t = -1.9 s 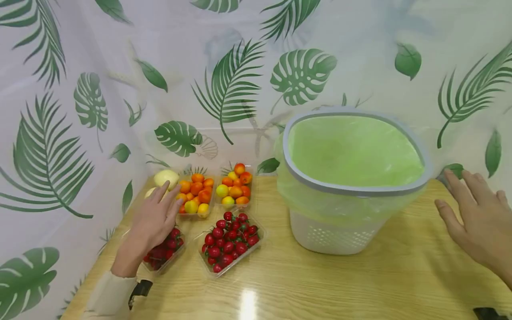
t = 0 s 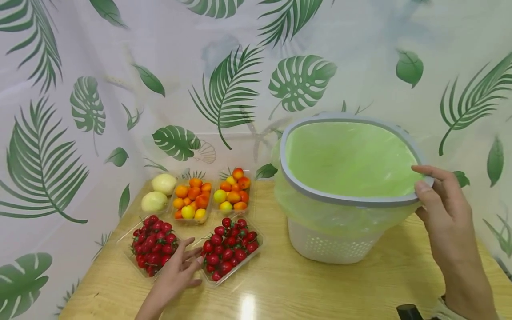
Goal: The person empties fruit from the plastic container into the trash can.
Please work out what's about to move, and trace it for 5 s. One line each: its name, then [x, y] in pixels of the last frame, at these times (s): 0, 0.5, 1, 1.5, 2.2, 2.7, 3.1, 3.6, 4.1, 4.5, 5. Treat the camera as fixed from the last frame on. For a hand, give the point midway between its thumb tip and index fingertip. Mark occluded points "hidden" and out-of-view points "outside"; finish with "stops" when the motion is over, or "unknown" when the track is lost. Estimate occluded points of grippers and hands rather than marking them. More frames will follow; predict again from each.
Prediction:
clear plastic fruit container: [229, 249] [230, 252] [233, 251] [231, 242] [224, 199] [221, 180] [217, 168] [224, 152] [239, 141] [253, 133] [276, 128]
bunch of red cherries: [229, 246] [232, 249] [234, 249] [233, 239] [228, 197] [224, 179] [220, 166] [227, 151] [242, 140] [257, 131] [278, 126]
left hand: [213, 240] [214, 242] [218, 235] [217, 232] [212, 201] [207, 184] [204, 172] [208, 159] [220, 146] [234, 139] [254, 133]

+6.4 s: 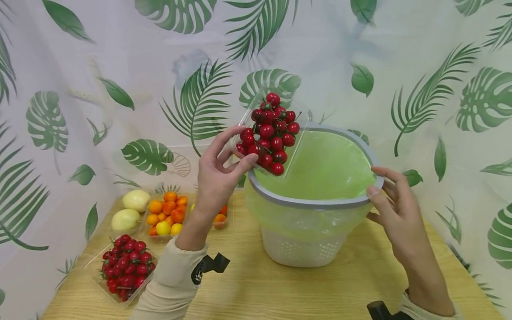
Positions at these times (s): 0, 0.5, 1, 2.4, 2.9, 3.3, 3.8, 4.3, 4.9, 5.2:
clear plastic fruit container: [270, 133] [274, 135] [276, 135] [279, 134] [280, 134] [281, 135] [281, 136] [262, 127] [202, 147] [196, 172]
bunch of red cherries: [270, 133] [273, 135] [276, 137] [284, 151] [279, 152] [284, 167] [284, 176] hidden hidden hidden
left hand: [257, 144] [265, 149] [270, 153] [278, 160] [279, 160] [282, 162] [289, 166] [265, 159] [202, 179] [194, 193]

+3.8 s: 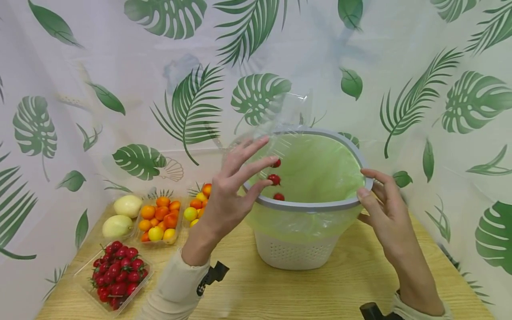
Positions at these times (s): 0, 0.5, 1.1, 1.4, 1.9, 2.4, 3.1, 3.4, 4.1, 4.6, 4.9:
clear plastic fruit container: [272, 139] [253, 131] [192, 151] [187, 176] [184, 212] [200, 258] [207, 275] stops
left hand: [279, 169] [255, 162] [193, 183] [186, 197] [177, 219] [198, 252] [197, 264] [195, 267] [124, 259] [112, 275] [111, 279]

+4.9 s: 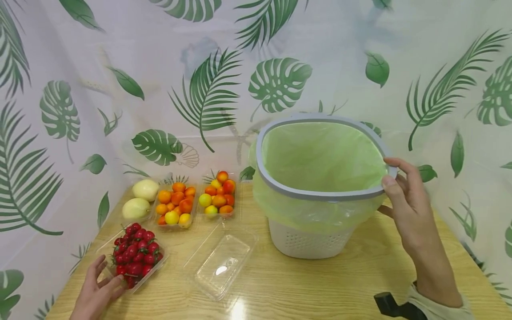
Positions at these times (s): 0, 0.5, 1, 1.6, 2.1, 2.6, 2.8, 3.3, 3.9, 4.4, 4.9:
clear plastic fruit container: [134, 257] [127, 265] [113, 267] [111, 245] [131, 226] [153, 202] [160, 191] [182, 169] [206, 145] [225, 128] [248, 117]
bunch of red cherry tomatoes: [137, 254] [131, 263] [117, 264] [114, 243] [133, 224] [154, 197] [162, 186] [186, 163] [207, 140] [227, 124] [250, 113]
left hand: [131, 257] [122, 264] [111, 262] [108, 242] [123, 224] [141, 199] [147, 189] [169, 170] [190, 150] [209, 135] [235, 127]

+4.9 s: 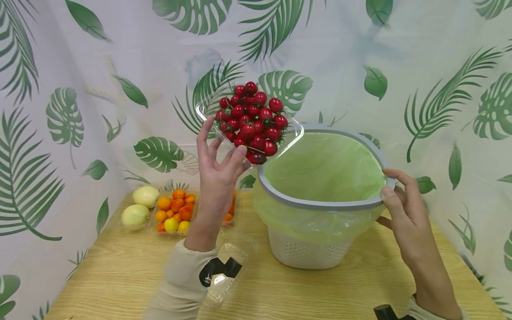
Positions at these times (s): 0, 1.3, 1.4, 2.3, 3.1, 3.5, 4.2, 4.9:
clear plastic fruit container: [250, 125] [266, 124] [265, 124] [270, 128] [276, 129] [280, 129] [282, 130] [276, 129]
bunch of red cherry tomatoes: [252, 122] [268, 121] [268, 121] [272, 129] [282, 134] [290, 148] [285, 161] hidden
left hand: [237, 135] [262, 136] [263, 136] [270, 144] [279, 148] [281, 148] [285, 150] [288, 154]

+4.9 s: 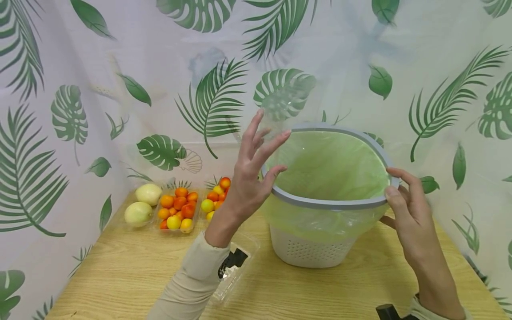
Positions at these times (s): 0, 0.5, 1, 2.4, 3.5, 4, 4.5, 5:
clear plastic fruit container: [280, 127] [230, 124] [174, 156] [131, 272] [134, 264] stops
left hand: [292, 152] [242, 142] [180, 174] [127, 257] [142, 226] [185, 197] [201, 190] [212, 198]

